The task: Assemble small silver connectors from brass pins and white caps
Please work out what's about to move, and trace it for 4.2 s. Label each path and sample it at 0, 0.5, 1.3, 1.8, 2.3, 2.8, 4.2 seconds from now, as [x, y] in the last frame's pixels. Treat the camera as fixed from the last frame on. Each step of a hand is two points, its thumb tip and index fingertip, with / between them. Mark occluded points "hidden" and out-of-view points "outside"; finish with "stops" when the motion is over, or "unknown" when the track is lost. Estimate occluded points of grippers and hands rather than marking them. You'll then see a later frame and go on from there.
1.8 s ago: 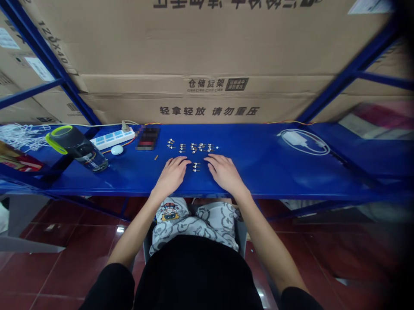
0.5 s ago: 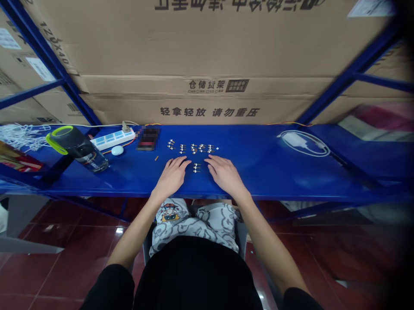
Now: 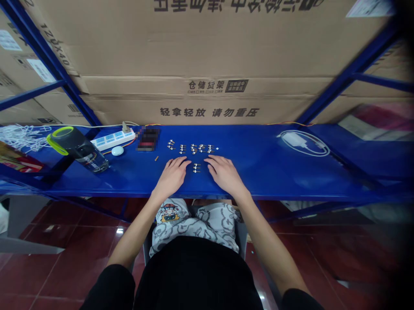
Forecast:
brass pin: [157, 158] [157, 158] [157, 158] [164, 158] [171, 158] [172, 159] [198, 166]
white cap: [217, 149] [217, 149] [217, 149] [217, 149] [217, 149] [210, 162] [201, 165]
left hand: [183, 168]/[191, 162] [183, 168]/[191, 162] [183, 166]/[182, 156] [182, 166]/[186, 161] [167, 161]/[172, 155] [171, 161]/[172, 160] [199, 168]/[200, 168]
right hand: [210, 165]/[204, 160] [210, 165]/[204, 160] [220, 159]/[215, 157] [215, 164]/[208, 166] [217, 163]/[210, 158] [212, 163]/[209, 161] [201, 169]/[201, 166]

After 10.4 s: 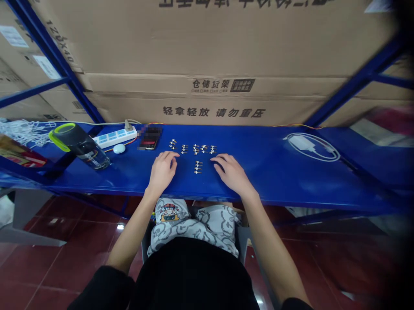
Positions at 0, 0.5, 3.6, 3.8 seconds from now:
right hand: [217, 165]/[210, 161] [215, 167]/[209, 160] [206, 133]/[208, 117] [216, 131]/[216, 117]

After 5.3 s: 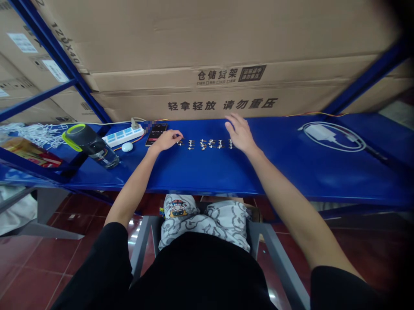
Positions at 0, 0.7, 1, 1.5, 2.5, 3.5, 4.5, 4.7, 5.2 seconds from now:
left hand: [181, 138]/[183, 139] [179, 139]/[181, 140] [176, 136]/[175, 139] [179, 142]/[179, 141] [182, 140]/[182, 141] [193, 152]/[192, 139] [194, 146]/[192, 141] [194, 145]/[192, 141] [201, 146]/[199, 146]
right hand: [227, 123]/[223, 117] [227, 123]/[223, 117] [227, 123]/[223, 117] [227, 123]/[223, 117] [227, 123]/[224, 117] [227, 129]/[219, 127] [224, 131]/[217, 128] [213, 142]/[209, 140] [206, 150]/[202, 150]

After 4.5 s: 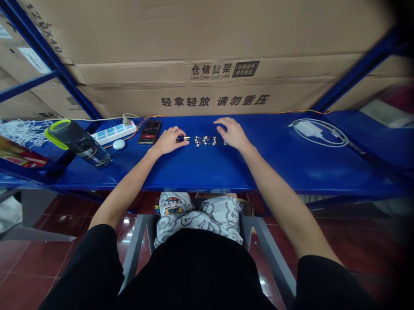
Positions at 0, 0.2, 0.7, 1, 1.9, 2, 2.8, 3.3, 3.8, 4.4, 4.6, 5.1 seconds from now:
left hand: [188, 143]/[186, 138] [189, 142]/[186, 138] [195, 143]/[193, 143] [197, 149]/[196, 148] [196, 150]/[195, 151] [195, 149]/[194, 151] [192, 152]/[190, 153] [188, 150]/[186, 151] [186, 148]/[185, 149] [198, 147]/[197, 147] [202, 147]/[199, 145] [195, 146]/[195, 147]
right hand: [218, 127]/[211, 124] [207, 138]/[203, 136] [200, 147]/[196, 146] [199, 148]/[196, 148] [200, 149]/[197, 150] [201, 149]/[198, 150] [203, 145]/[200, 144] [198, 145]/[198, 146] [205, 144]/[203, 145] [210, 144]/[208, 148] [208, 147]/[205, 148] [205, 148]/[201, 145]

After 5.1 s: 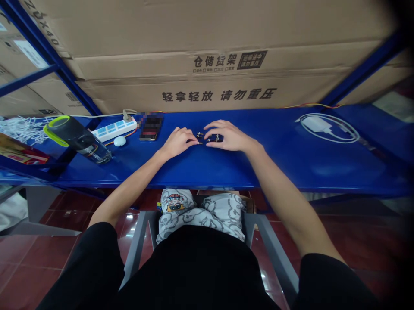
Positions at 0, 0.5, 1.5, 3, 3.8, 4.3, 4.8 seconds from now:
left hand: [198, 143]/[198, 143] [200, 139]/[198, 141] [187, 140]/[187, 141] [180, 151]/[181, 153] [185, 151]/[189, 144] [186, 157]/[188, 159] [190, 161]/[190, 161]
right hand: [207, 145]/[203, 141] [202, 141]/[199, 142] [202, 136]/[201, 139] [211, 147]/[207, 142] [190, 139]/[185, 140] [189, 140]/[184, 140] [209, 125]/[204, 127]

